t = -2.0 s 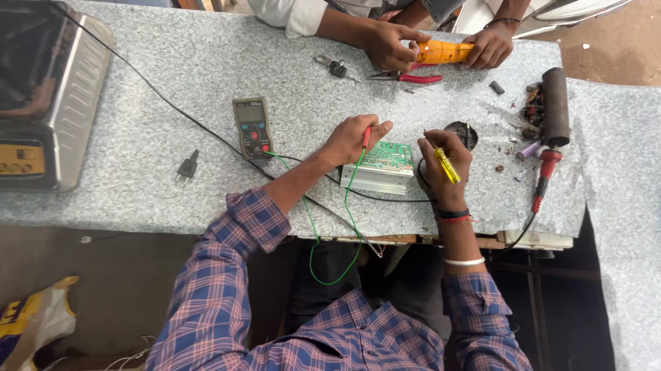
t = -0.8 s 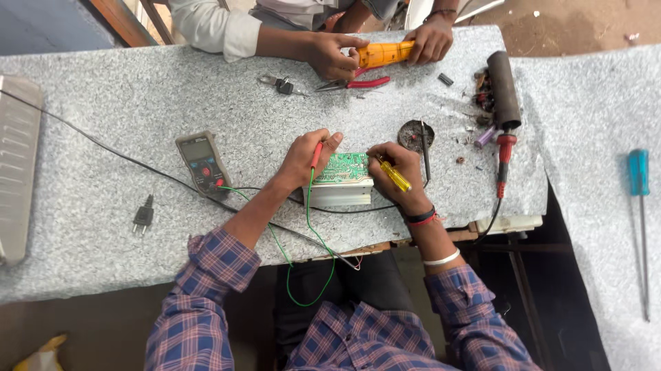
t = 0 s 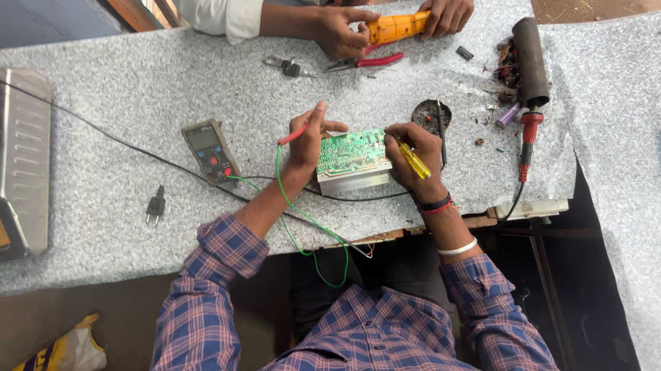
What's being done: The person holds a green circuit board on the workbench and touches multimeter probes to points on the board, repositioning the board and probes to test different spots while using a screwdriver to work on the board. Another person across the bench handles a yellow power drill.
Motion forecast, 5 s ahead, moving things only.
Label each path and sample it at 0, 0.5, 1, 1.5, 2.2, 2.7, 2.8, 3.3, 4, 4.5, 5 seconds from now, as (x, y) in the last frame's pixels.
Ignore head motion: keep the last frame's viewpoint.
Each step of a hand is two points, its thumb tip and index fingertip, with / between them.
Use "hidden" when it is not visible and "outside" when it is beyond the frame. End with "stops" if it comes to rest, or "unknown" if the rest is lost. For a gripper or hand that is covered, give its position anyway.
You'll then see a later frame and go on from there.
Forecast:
green circuit board with heat sink: (353, 157) (347, 151) (333, 148) (342, 149) (340, 170) (337, 175) (334, 176) (332, 176) (329, 198) (327, 209) (318, 223)
red multimeter probe with green lead: (293, 135) (280, 138) (270, 134) (278, 137) (270, 162) (262, 161) (259, 161) (258, 160) (272, 184) (268, 195) (258, 207)
yellow-handled screwdriver: (412, 159) (409, 154) (396, 153) (404, 154) (395, 182) (393, 190) (390, 191) (386, 189) (379, 210) (377, 222) (368, 234)
left hand: (322, 105)/(334, 125) (307, 97)/(324, 115) (296, 96)/(309, 116) (307, 97)/(321, 118) (296, 122)/(329, 129) (307, 146)/(334, 132) (305, 147)/(334, 137) (305, 156)/(336, 148) (319, 182)/(329, 171) (310, 190)/(325, 183) (299, 204)/(317, 196)
right hand: (388, 139)/(388, 134) (383, 133)/(383, 127) (366, 131)/(367, 125) (374, 131)/(377, 122) (370, 158)/(374, 145) (367, 163)/(373, 150) (366, 163)/(372, 150) (363, 164)/(369, 153) (357, 183)/(362, 173) (356, 196)/(361, 187) (347, 209)/(351, 200)

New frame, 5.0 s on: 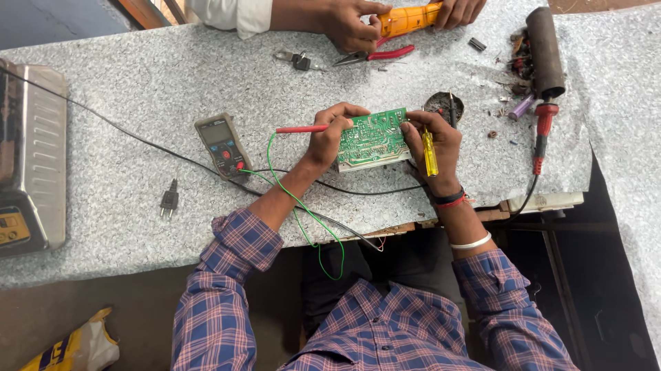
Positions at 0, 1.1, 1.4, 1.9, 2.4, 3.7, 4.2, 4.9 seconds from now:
green circuit board with heat sink: (373, 139) (360, 152) (359, 152) (358, 160) (360, 168) (361, 183) (358, 186) (362, 195)
red multimeter probe with green lead: (303, 129) (289, 140) (289, 142) (289, 149) (292, 157) (295, 174) (293, 177) (297, 185)
yellow-handled screwdriver: (429, 151) (414, 164) (413, 165) (410, 173) (411, 180) (411, 196) (408, 200) (411, 207)
left hand: (349, 122)/(368, 115) (334, 134)/(353, 129) (333, 137)/(352, 133) (334, 142)/(351, 139) (336, 151)/(353, 147) (339, 167)/(355, 162) (336, 171)/(352, 166) (340, 178)/(356, 174)
right hand: (405, 124)/(408, 115) (389, 136)/(392, 132) (388, 138)/(390, 134) (387, 145)/(391, 141) (387, 154)/(391, 150) (388, 170)/(393, 166) (386, 174)/(389, 171) (390, 182)/(393, 178)

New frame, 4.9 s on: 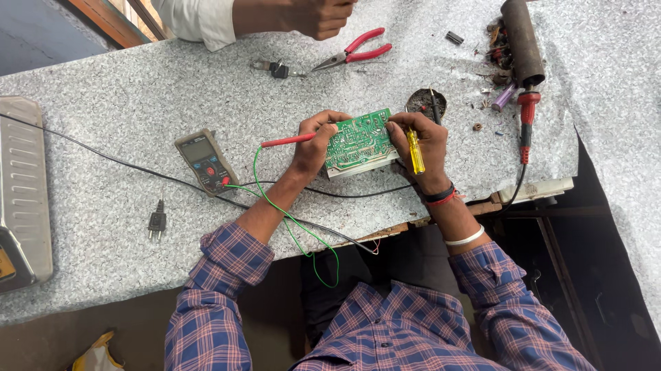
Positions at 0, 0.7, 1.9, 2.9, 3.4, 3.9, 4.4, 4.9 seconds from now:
green circuit board with heat sink: (360, 143) (362, 146) (362, 152) (362, 151) (360, 161) (358, 167) (354, 171) (351, 181)
red multimeter probe with green lead: (289, 139) (289, 139) (291, 144) (291, 144) (290, 153) (288, 159) (284, 163) (284, 173)
yellow-handled screwdriver: (414, 149) (427, 129) (415, 133) (423, 134) (424, 142) (419, 149) (416, 153) (412, 165)
left hand: (335, 127)/(351, 123) (336, 125)/(352, 121) (338, 133)/(354, 129) (337, 133)/(353, 130) (336, 143)/(352, 139) (334, 149)/(349, 146) (331, 152)/(345, 149) (328, 163)/(344, 159)
right hand: (389, 124)/(392, 120) (389, 97)/(372, 93) (383, 104)/(368, 111) (396, 104)/(369, 109) (404, 116)/(368, 120) (400, 123)/(364, 130) (395, 128)/(362, 132) (392, 144)/(362, 149)

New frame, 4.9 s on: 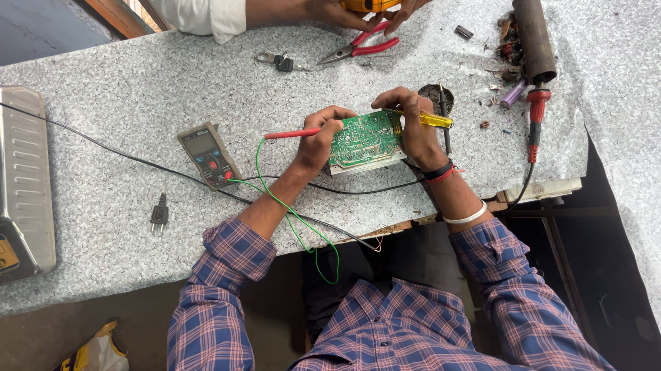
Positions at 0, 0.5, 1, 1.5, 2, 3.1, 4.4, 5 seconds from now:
green circuit board with heat sink: (366, 141) (368, 143) (370, 140) (372, 136) (371, 135) (371, 134) (373, 143) (375, 154)
yellow-handled screwdriver: (434, 120) (438, 120) (440, 112) (461, 96) (454, 94) (451, 110) (450, 110) (470, 118)
left hand: (341, 122)/(357, 119) (342, 123)/(359, 121) (345, 120)/(360, 118) (345, 119)/(360, 117) (344, 119)/(359, 115) (342, 118)/(357, 115) (344, 125)/(359, 121) (346, 135)/(361, 130)
right hand: (413, 93)/(377, 106) (420, 91)/(382, 106) (423, 82)/(384, 104) (448, 66)/(400, 100) (442, 65)/(396, 100) (433, 84)/(443, 31) (425, 85)/(385, 86) (433, 110)/(407, 75)

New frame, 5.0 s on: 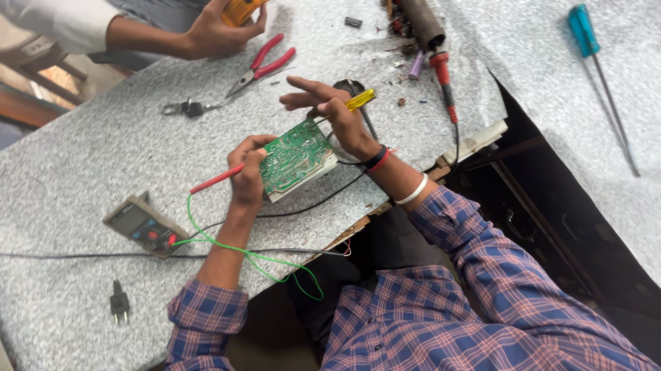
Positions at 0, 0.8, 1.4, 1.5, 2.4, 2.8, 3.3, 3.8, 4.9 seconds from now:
green circuit board with heat sink: (296, 160) (314, 169) (322, 154) (323, 154) (322, 163) (319, 165) (314, 163) (311, 162) (311, 159)
red multimeter probe with green lead: (218, 177) (233, 181) (247, 164) (248, 163) (250, 170) (247, 171) (243, 170) (242, 167) (237, 166)
yellow-handled screwdriver: (358, 100) (361, 111) (367, 102) (368, 102) (374, 111) (363, 112) (361, 113) (358, 106) (346, 89)
left hand: (261, 152)/(276, 142) (279, 156)/(293, 150) (291, 142)/(303, 136) (292, 138)/(304, 136) (292, 144)/(305, 143) (290, 146)/(302, 145) (287, 145)/(299, 143) (285, 145)/(295, 143) (277, 141)/(291, 140)
right hand: (321, 105)/(290, 80) (329, 129)/(296, 127) (332, 111)/(309, 116) (333, 112)/(310, 117) (336, 115)/(303, 109) (329, 121)/(304, 125) (324, 113)/(308, 120) (322, 114)/(305, 124) (305, 104)/(300, 124)

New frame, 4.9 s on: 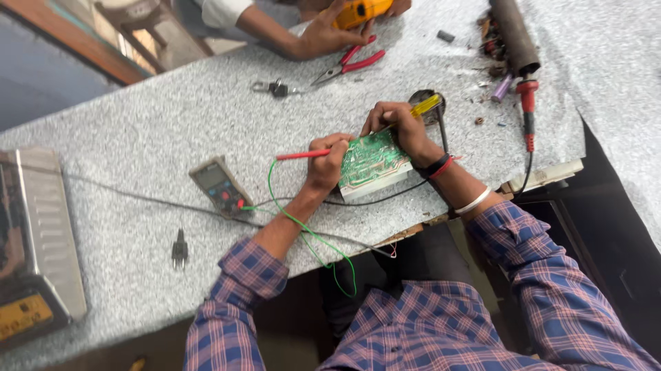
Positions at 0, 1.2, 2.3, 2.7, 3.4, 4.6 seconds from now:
green circuit board with heat sink: (373, 163) (362, 160) (378, 142) (365, 149) (379, 142) (382, 132)
red multimeter probe with green lead: (304, 155) (284, 154) (304, 134) (288, 139) (301, 132) (311, 127)
yellow-handled screwdriver: (424, 105) (417, 99) (437, 89) (420, 94) (433, 82) (445, 81)
left hand: (346, 140)/(357, 141) (331, 142)/(342, 141) (351, 117)/(366, 119) (336, 123)/(346, 124) (351, 112)/(362, 114) (361, 105)/(374, 106)
right hand: (382, 111)/(372, 128) (383, 106)/(372, 121) (398, 89)/(380, 106) (388, 98)/(373, 112) (395, 85)/(378, 101) (396, 74)/(368, 97)

